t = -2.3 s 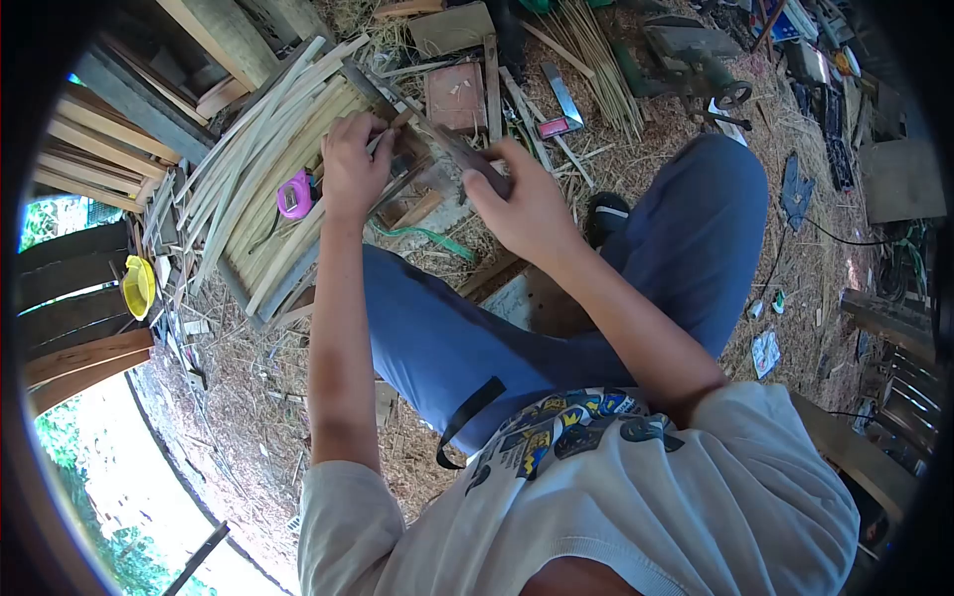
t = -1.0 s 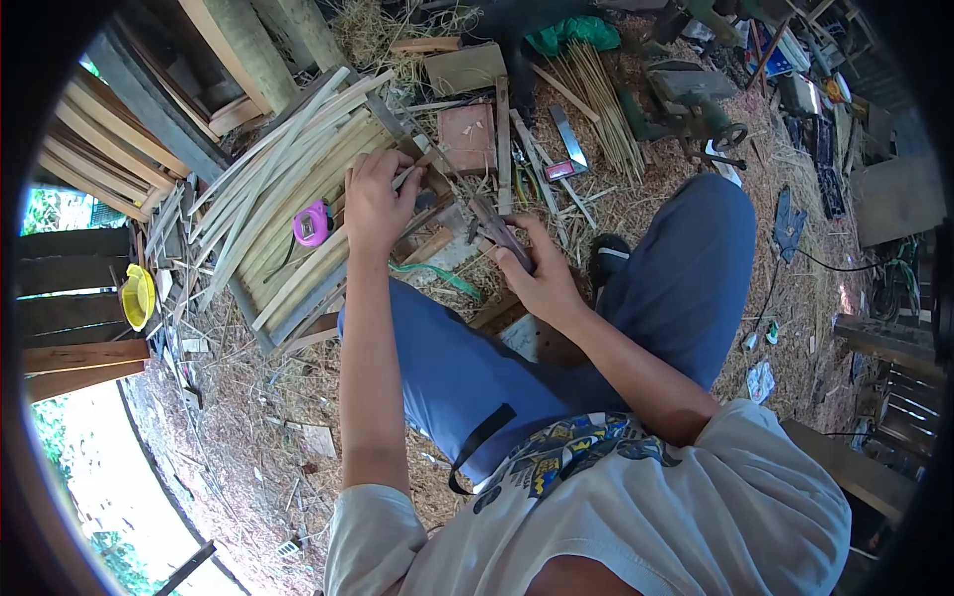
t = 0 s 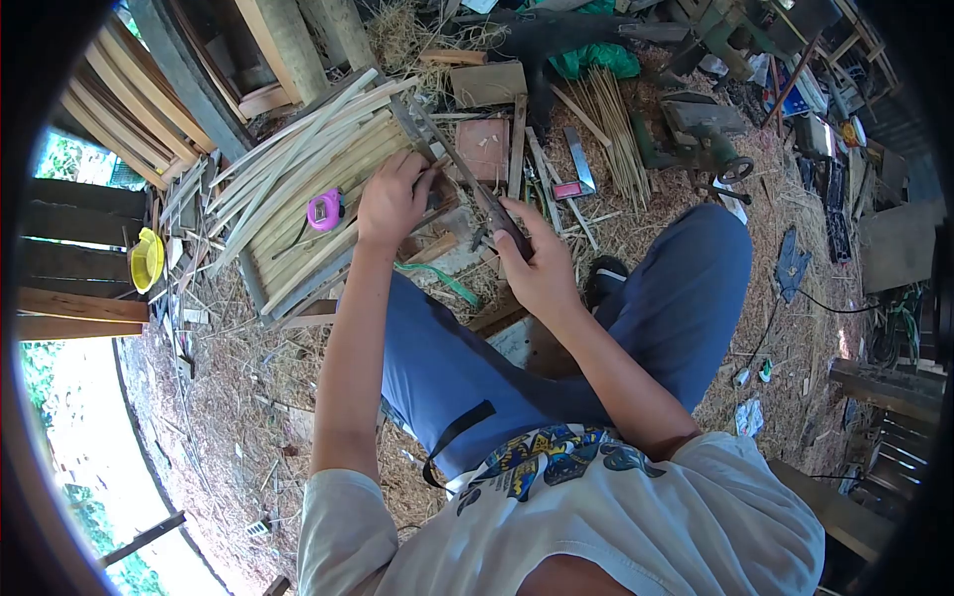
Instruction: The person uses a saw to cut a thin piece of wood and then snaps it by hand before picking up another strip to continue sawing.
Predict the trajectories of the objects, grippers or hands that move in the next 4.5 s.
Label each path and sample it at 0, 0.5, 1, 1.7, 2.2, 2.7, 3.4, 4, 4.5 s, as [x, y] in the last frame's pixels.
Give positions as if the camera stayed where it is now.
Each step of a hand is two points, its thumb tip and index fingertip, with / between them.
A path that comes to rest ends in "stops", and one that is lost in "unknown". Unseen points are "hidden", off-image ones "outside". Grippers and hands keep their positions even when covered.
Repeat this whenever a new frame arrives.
hand saw with dark wooden handle: [477, 188] [509, 175] [492, 190] [484, 195] [486, 200] [490, 205] stops
right hand: [498, 237]/[505, 205] [530, 233]/[535, 203] [522, 244]/[524, 213] [512, 250]/[515, 217] [515, 253]/[517, 222] [519, 262]/[520, 233] stops

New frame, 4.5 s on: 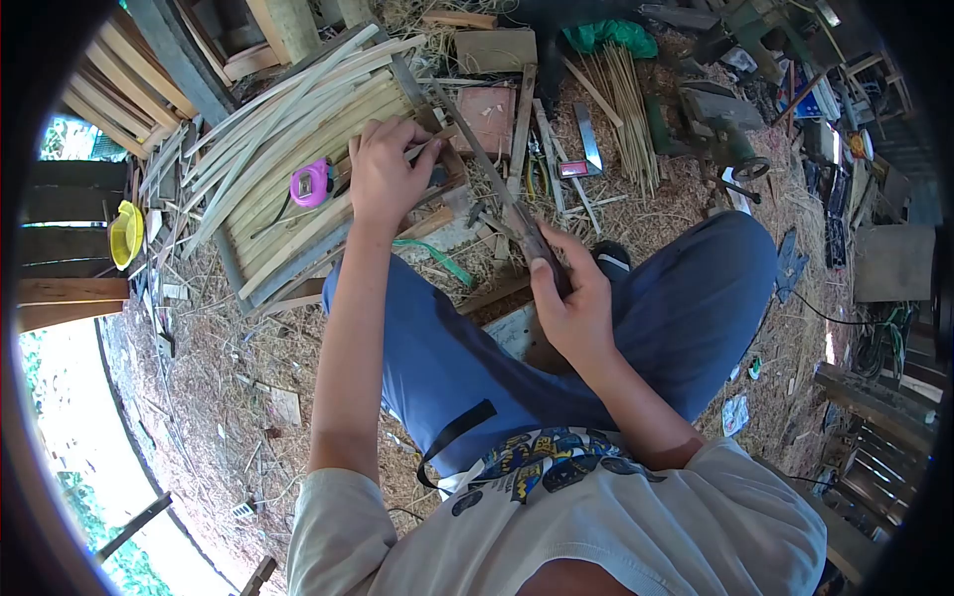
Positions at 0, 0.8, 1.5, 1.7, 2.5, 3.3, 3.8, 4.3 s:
right hand: [534, 260]/[538, 227] [533, 257]/[540, 223] [540, 271]/[547, 235] [536, 256]/[542, 222] [537, 267]/[543, 234] [539, 265]/[549, 231] [542, 276]/[550, 243] [531, 252]/[538, 220]

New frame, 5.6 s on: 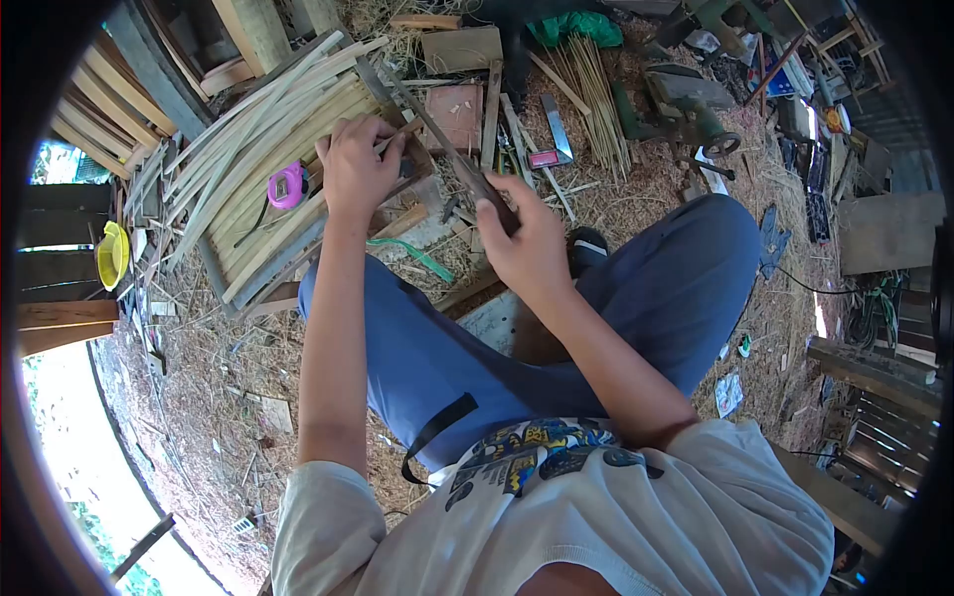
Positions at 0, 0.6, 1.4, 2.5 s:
hand saw with dark wooden handle: [452, 152] [463, 165] [469, 183] [466, 161]
right hand: [486, 214]/[491, 188] [493, 222]/[499, 195] [502, 238]/[508, 203] [500, 215]/[506, 192]

